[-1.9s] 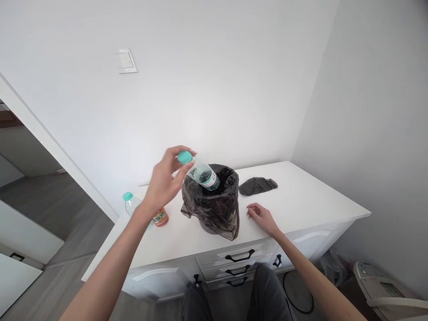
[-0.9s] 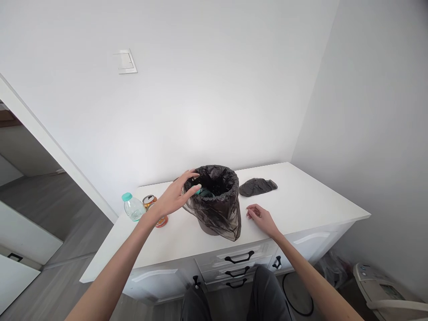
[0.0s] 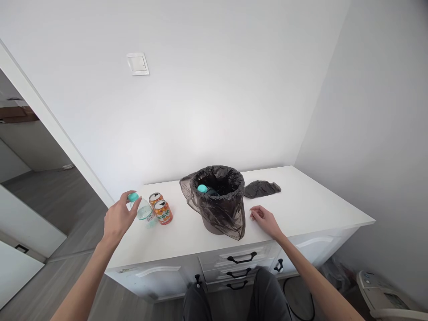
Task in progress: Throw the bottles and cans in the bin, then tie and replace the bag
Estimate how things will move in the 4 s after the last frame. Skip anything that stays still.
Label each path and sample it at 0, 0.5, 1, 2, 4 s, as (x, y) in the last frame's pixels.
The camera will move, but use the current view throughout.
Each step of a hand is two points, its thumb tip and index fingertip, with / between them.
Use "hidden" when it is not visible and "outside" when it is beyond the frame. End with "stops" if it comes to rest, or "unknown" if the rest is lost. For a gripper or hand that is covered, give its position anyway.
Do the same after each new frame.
clear plastic bottle with teal cap: (144, 210) (130, 157) (220, 177) (220, 192) hidden
orange soda can: (163, 212) (163, 212) (163, 212) (166, 214) (218, 187)
left hand: (143, 198)/(138, 192) (102, 159)/(77, 143) (220, 171)/(218, 162) (171, 212)/(169, 201) unknown

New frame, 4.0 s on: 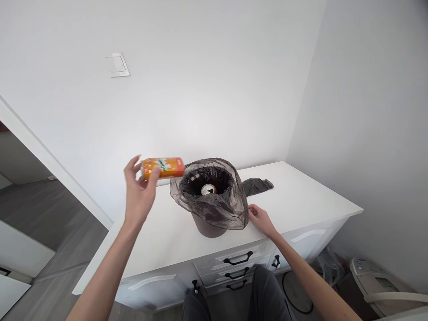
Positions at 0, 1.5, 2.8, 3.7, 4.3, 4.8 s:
black trash bag: (211, 193) (211, 193) (210, 187) (205, 187) (209, 190) (206, 179)
right hand: (247, 210)/(245, 211) (246, 212)/(245, 212) (237, 186)/(243, 171) (281, 174)/(275, 182) (249, 204)/(246, 193) (235, 160)/(226, 163)

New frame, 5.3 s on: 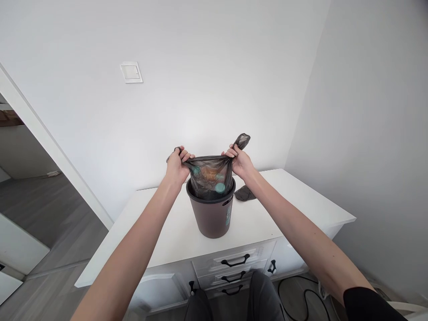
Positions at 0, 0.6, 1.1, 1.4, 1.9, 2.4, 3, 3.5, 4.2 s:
black trash bag: (211, 176) (179, 167) (189, 248) (211, 248) (206, 218) (209, 227) (210, 236) (217, 236) (226, 249)
left hand: (181, 148)/(181, 149) (87, 60)/(72, 60) unknown
right hand: (233, 139)/(234, 148) (216, 61)/(210, 86) (213, 176)/(212, 191) (235, 187)/(233, 196) (227, 169)/(225, 179) (201, 200)/(201, 188) (199, 192)/(198, 207) (206, 203)/(215, 210) (229, 207)/(227, 207)

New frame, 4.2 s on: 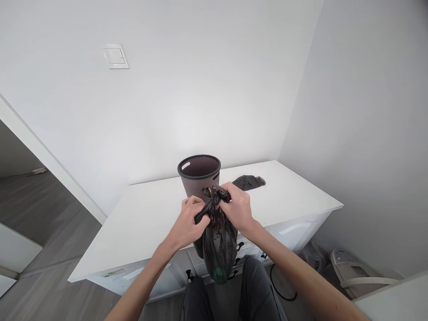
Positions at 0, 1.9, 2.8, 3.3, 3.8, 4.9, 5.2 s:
black trash bag: (217, 239) hidden (284, 190) (295, 195) stops
black trash bag: (249, 183) (249, 183) (249, 183) (249, 183) (249, 183) (238, 187) (242, 196)
left hand: (207, 213)/(205, 222) (176, 215)/(179, 219) (176, 221)/(178, 226) stops

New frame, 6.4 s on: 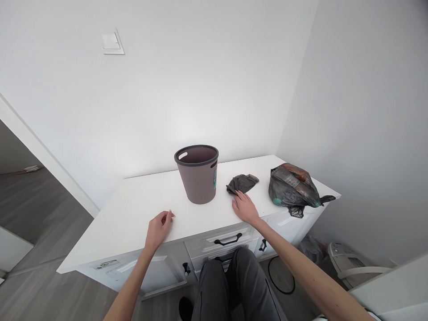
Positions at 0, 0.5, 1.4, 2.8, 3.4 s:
black trash bag: (242, 184) (235, 190) (229, 219) (216, 224) (229, 233)
left hand: (172, 211)/(174, 218) (172, 212)/(174, 219) (219, 204)/(219, 209) (165, 201)/(166, 203) (224, 236)/(222, 237)
right hand: (234, 201)/(233, 197) (238, 200)/(232, 194) (238, 212)/(232, 200) (267, 202)/(258, 216) (274, 237)/(271, 257)

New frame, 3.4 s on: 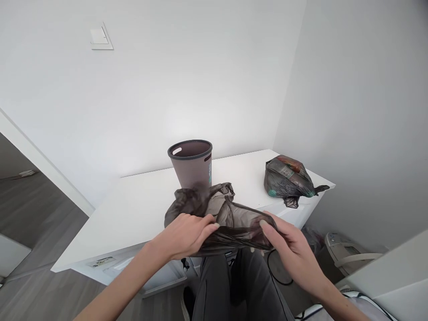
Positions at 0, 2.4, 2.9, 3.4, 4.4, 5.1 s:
black trash bag: (217, 221) (187, 149) (191, 159) (191, 162) (187, 158) (234, 144)
small mauve waste bin: (192, 165) (192, 165) (192, 165) (192, 165) (188, 167) (233, 151)
left hand: (215, 227)/(214, 228) (162, 145)/(165, 135) (164, 140)/(175, 151) (167, 163)/(165, 169) (168, 202)/(164, 195) (168, 203)/(166, 197)

